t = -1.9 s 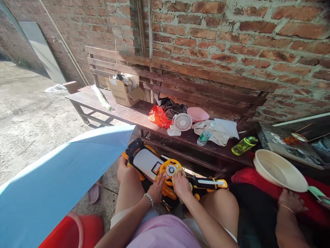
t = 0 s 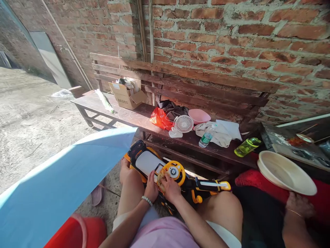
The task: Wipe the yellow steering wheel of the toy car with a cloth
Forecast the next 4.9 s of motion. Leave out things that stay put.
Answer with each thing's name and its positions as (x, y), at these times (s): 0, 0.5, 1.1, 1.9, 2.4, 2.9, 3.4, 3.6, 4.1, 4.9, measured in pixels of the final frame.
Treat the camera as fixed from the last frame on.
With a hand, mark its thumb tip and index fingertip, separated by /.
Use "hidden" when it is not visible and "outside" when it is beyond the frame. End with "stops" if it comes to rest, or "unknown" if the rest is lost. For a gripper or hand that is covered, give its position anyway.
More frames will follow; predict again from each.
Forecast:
pale yellow cloth: (162, 180) (169, 175) (176, 170) (176, 188) (172, 171) (164, 169) (181, 170) (170, 174) (169, 176) (178, 171)
left hand: (154, 184)/(154, 171) (161, 195)/(169, 179) (160, 197)/(168, 180) (162, 196)/(167, 179) (161, 194)/(167, 178) (161, 196)/(166, 180) (161, 195)/(167, 178) (161, 192)/(166, 176) stops

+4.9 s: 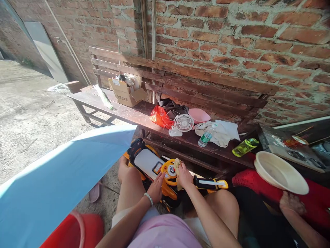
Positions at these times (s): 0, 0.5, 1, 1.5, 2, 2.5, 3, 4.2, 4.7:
pale yellow cloth: (177, 169) (166, 184) (169, 171) (168, 183) (175, 168) (176, 180) (167, 185) (177, 178) (168, 168)
right hand: (180, 174)/(177, 169) (168, 193)/(166, 186) (169, 172)/(168, 165) (171, 195)/(165, 185) (177, 173)/(173, 163) (177, 188)/(174, 180) (171, 192)/(164, 183) (178, 188)/(175, 182) (170, 169)/(167, 159)

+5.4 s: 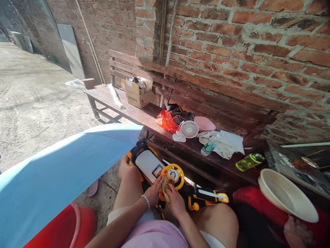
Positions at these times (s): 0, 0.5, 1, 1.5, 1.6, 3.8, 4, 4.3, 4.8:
pale yellow cloth: (167, 185) (170, 174) (171, 176) (177, 192) (177, 195) (179, 175) (177, 179) (174, 182) (180, 179)
right hand: (168, 200)/(164, 190) (173, 181)/(168, 172) (175, 176)/(171, 168) (179, 191)/(180, 183) (177, 193)/(178, 184) (176, 183)/(175, 176) (174, 190)/(174, 179) (174, 195)/(170, 183) (182, 176)/(181, 166)

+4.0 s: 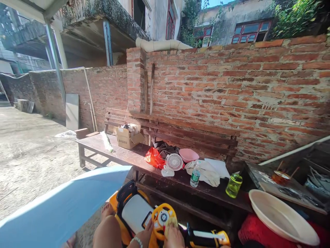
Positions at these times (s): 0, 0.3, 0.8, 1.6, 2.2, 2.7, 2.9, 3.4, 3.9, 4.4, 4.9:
pale yellow cloth: (171, 224) (168, 229) (174, 221) (173, 229) (174, 224) (172, 222) (174, 234) outside (171, 244) (175, 237) outside
right hand: (169, 242)/(168, 225) outside/(165, 232) (176, 216)/(174, 204) (174, 222)/(175, 216) (175, 226)/(172, 213) (169, 211)/(171, 207) (174, 218)/(178, 220) (174, 230)/(175, 232) (175, 226)/(176, 228) (175, 220)/(177, 219) (174, 234)/(174, 237)

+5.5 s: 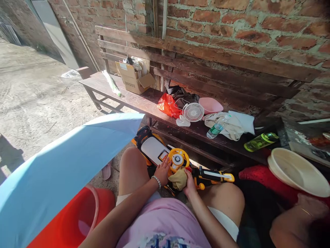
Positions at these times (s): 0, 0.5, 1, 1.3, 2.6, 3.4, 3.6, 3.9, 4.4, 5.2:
pale yellow cloth: (178, 179) (180, 182) (186, 166) (186, 169) (179, 174) (175, 177) (174, 178) (179, 175) (174, 177) (180, 171)
left hand: (167, 178)/(171, 162) (168, 182)/(173, 167) (168, 181)/(174, 166) (168, 182)/(173, 166) (166, 173)/(171, 164) (168, 174)/(172, 163) (168, 174)/(172, 164) (166, 178)/(172, 164) (168, 174)/(172, 164) (170, 172)/(168, 158)
right hand: (184, 168)/(181, 170) (183, 170)/(184, 170) (180, 155)/(179, 149) (185, 157)/(185, 157) (183, 165)/(183, 166) (177, 169)/(177, 169) (176, 169)/(176, 170) (182, 166)/(182, 167) (177, 169)/(176, 168) unknown

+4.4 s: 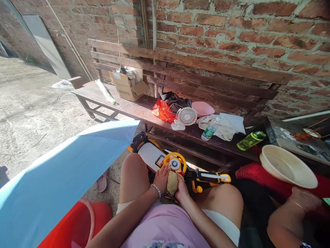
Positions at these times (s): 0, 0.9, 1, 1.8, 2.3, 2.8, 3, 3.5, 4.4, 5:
pale yellow cloth: (173, 182) (179, 176) (180, 174) (182, 168) (181, 173) (180, 186) (183, 191) (168, 171) (179, 177) (169, 164)
left hand: (166, 180)/(170, 169) (168, 178)/(165, 163) stops

